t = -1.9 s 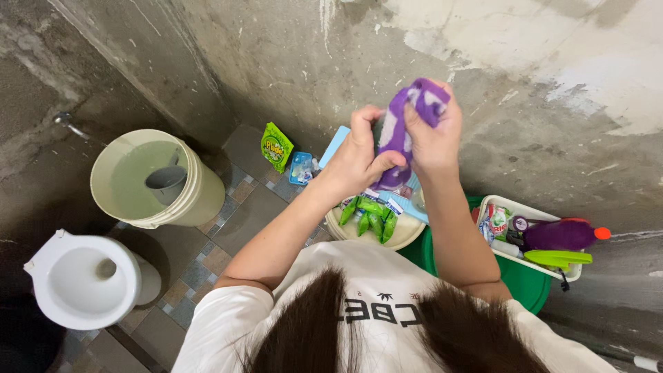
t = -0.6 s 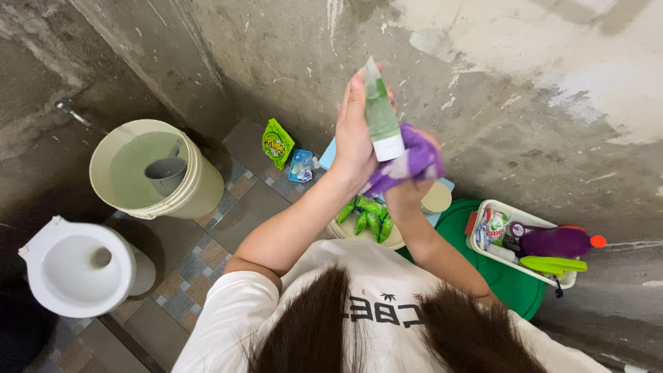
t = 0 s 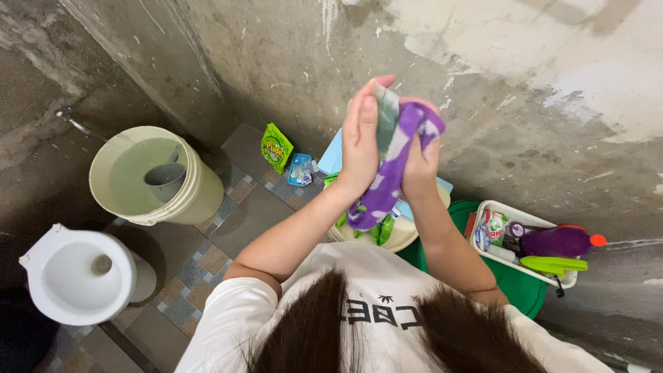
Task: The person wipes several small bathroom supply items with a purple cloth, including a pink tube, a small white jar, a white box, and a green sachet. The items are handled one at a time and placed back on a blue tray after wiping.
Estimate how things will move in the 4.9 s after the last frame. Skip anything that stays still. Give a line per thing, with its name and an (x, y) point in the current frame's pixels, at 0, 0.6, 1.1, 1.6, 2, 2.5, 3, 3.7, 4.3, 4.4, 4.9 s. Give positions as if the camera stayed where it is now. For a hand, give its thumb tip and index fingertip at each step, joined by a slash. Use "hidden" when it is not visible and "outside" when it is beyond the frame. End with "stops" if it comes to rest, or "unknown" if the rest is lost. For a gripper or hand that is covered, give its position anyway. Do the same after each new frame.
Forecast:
purple cloth with white pattern: (397, 155) (382, 132) (382, 133) (402, 125) (386, 154) (404, 147) (415, 129) (395, 135) (401, 132) (401, 140) (403, 140)
green tube with white flip cap: (384, 119) (377, 109) (371, 102) (381, 114) (362, 106) (377, 94) (393, 108) (369, 133) (379, 131) (386, 116) (385, 119)
left hand: (368, 98)/(387, 81) (364, 108)/(380, 107) (350, 104)/(378, 102) (374, 113)/(385, 100) (334, 87)/(371, 91) (375, 96)/(374, 77) (394, 116)/(395, 99) (395, 151)/(383, 125) (392, 144)/(381, 119) (381, 116)/(378, 113) (383, 139)/(395, 88)
right hand: (413, 125)/(412, 107) (379, 116)/(400, 92) (372, 137)/(401, 103) (395, 117)/(416, 95) (376, 147)/(389, 114) (396, 139)/(408, 116) (418, 106)/(418, 92) (382, 121)/(395, 87) (410, 91)/(423, 75) (417, 95)/(430, 74) (408, 98)/(413, 91)

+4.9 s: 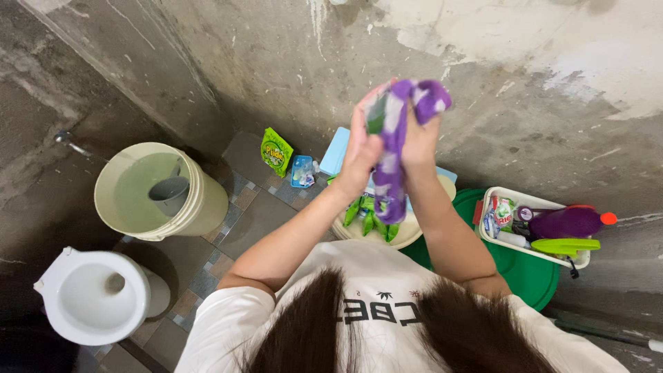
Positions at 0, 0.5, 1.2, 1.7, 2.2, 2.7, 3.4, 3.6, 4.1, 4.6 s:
purple cloth with white pattern: (398, 137) (390, 137) (392, 134) (386, 135) (409, 138) (452, 116) (458, 127) (450, 121) (439, 117) (439, 113)
green tube with white flip cap: (375, 118) (367, 111) (375, 98) (385, 93) (392, 86) (447, 75) (446, 96) (435, 87) (428, 74) (426, 80)
left hand: (374, 138)/(383, 86) (352, 91)/(369, 91) (382, 102)/(360, 74) (366, 93)/(374, 83) (372, 64)/(407, 65) (438, 73)/(438, 59) (425, 82)/(417, 60) (417, 78)/(417, 68) (412, 79)/(428, 58) (416, 103)/(406, 54)
right hand: (399, 94)/(404, 86) (384, 108)/(406, 89) (404, 114)/(403, 100) (381, 124)/(412, 91) (401, 128)/(425, 100) (456, 100)/(458, 83) (476, 89)/(466, 76) (442, 105)/(465, 93) (428, 110)/(461, 66) (425, 108)/(450, 70)

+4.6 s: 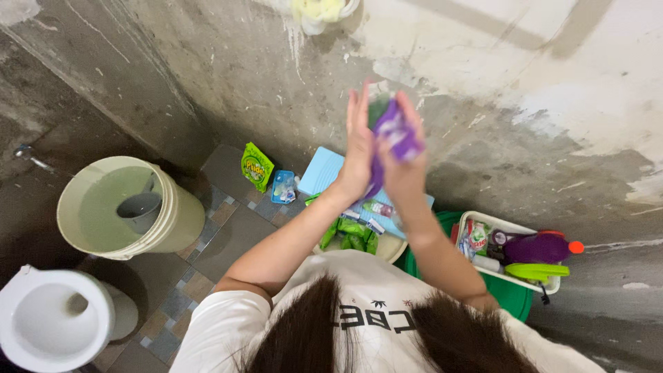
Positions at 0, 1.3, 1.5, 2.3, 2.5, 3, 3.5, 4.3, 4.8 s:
purple cloth with white pattern: (392, 140) (394, 131) (400, 136) (388, 154) (393, 157) (384, 140) (362, 138) (370, 157) (356, 160)
green tube with white flip cap: (377, 110) (387, 109) (381, 114) (372, 120) (377, 128) (368, 117) (352, 103) (356, 128) (357, 121)
left hand: (366, 131)/(360, 84) (376, 139)/(372, 124) (370, 133)/(367, 120) (363, 126)/(374, 115) (360, 124)/(370, 118) (362, 122)/(367, 109) (360, 120)/(363, 103) (343, 119)/(360, 100) (336, 119)/(356, 105)
right hand: (378, 135)/(400, 101) (384, 123)/(409, 91) (400, 125)/(413, 99) (384, 135)/(399, 110) (401, 110)/(400, 100) (374, 130)/(396, 105) (361, 147)/(365, 100) (371, 114)/(378, 103) (350, 151)/(352, 135)

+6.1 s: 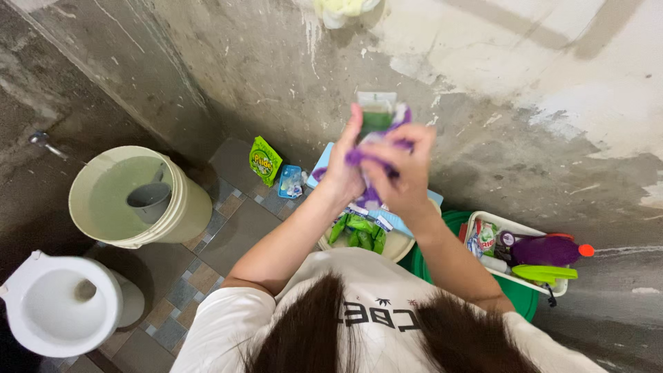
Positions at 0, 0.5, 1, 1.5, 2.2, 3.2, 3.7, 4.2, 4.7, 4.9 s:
purple cloth with white pattern: (377, 155) (377, 149) (384, 126) (384, 125) (384, 132) (382, 172) (392, 149) (397, 146) (384, 131) (402, 127)
green tube with white flip cap: (375, 121) (363, 110) (367, 120) (369, 112) (373, 101) (373, 109) (382, 101) (382, 104) (382, 108) (382, 110)
left hand: (350, 108)/(390, 113) (349, 108)/(374, 107) (346, 103)/(381, 97) (357, 111)/(384, 97) (349, 86)/(399, 87) (351, 96)/(377, 89) (378, 109)/(380, 107) (393, 134)/(387, 123) (362, 106)/(365, 78) (375, 115)/(377, 86)
right hand: (369, 160)/(372, 148) (379, 139)/(377, 120) (389, 100)/(391, 80) (379, 105)/(387, 70) (362, 162)/(386, 124) (399, 117)/(398, 91) (392, 111)/(431, 61) (395, 114)/(418, 76) (383, 122)/(416, 82) (407, 99)/(430, 70)

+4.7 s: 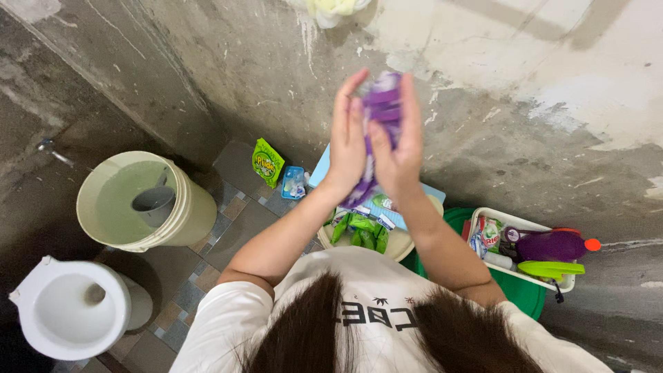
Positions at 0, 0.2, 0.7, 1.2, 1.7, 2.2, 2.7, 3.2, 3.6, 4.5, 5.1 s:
purple cloth with white pattern: (379, 130) (398, 126) (383, 144) (363, 158) (357, 161) (373, 151) (395, 130) (375, 157) (385, 162) (377, 163) (399, 149)
green tube with white flip cap: (377, 107) (377, 109) (358, 125) (330, 88) (349, 102) (368, 105) (379, 129) (364, 112) (370, 126) (358, 107) (367, 116)
left hand: (358, 106)/(360, 77) (370, 114)/(372, 85) (350, 85)/(357, 71) (343, 88)/(313, 53) (342, 105)/(347, 50) (352, 118)/(376, 88) (379, 141)/(384, 110) (360, 119)/(376, 93) (350, 111)/(372, 92) (339, 97)/(370, 89) (359, 101)/(353, 97)
right hand: (378, 121)/(410, 80) (402, 97)/(425, 67) (380, 123)/(392, 87) (369, 156)/(374, 124) (357, 162)/(359, 138) (379, 127)/(414, 72) (398, 93)/(406, 70) (381, 121)/(392, 77) (385, 117)/(400, 74) (368, 150)/(376, 117) (407, 118)/(417, 94)

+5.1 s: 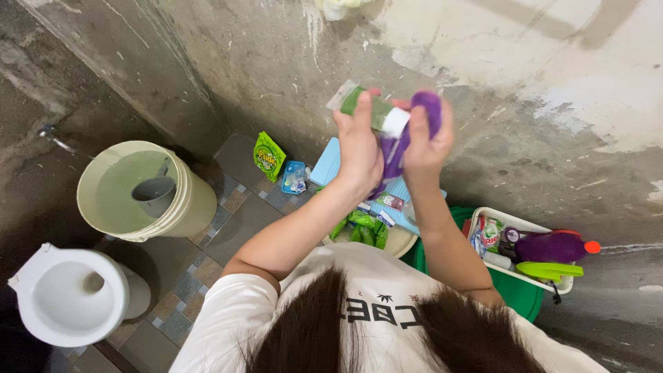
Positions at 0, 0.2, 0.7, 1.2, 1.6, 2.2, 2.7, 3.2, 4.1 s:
purple cloth with white pattern: (402, 143) (400, 145) (405, 144) (411, 144) (425, 150) (409, 152) (412, 146) (407, 155) (397, 135)
green tube with white flip cap: (370, 110) (362, 106) (366, 126) (378, 118) (388, 149) (381, 137) (383, 142) (377, 125) (378, 113)
left hand: (362, 94)/(356, 90) (368, 98)/(334, 85) (367, 112)/(342, 110) (361, 114)/(354, 109) (372, 202)/(391, 157) (390, 158)/(375, 109) (390, 167)/(381, 117) (388, 137)/(374, 95) (398, 136)/(387, 90)
right hand: (410, 111)/(422, 87) (401, 122)/(418, 92) (417, 116)/(417, 103) (411, 120)/(426, 101) (426, 107)/(424, 102) (395, 152)/(420, 125) (416, 151)/(432, 126) (387, 148)/(400, 95) (378, 129)/(392, 102)

